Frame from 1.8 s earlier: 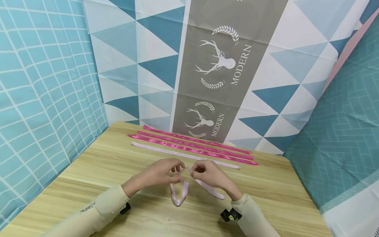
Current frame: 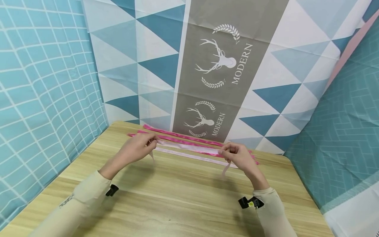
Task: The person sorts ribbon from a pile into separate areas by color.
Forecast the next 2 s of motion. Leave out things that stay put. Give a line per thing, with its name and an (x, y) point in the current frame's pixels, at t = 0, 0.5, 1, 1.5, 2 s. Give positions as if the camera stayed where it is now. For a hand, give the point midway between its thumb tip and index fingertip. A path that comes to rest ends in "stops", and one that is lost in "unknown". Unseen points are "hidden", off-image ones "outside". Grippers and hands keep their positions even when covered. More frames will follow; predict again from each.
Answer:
light pink satin ribbon: (185, 147) (184, 145) (180, 142) (178, 146) (179, 154)
left hand: (153, 143) (145, 139) (129, 133) (119, 138) (119, 142)
right hand: (217, 153) (223, 153) (226, 153) (229, 157) (232, 166)

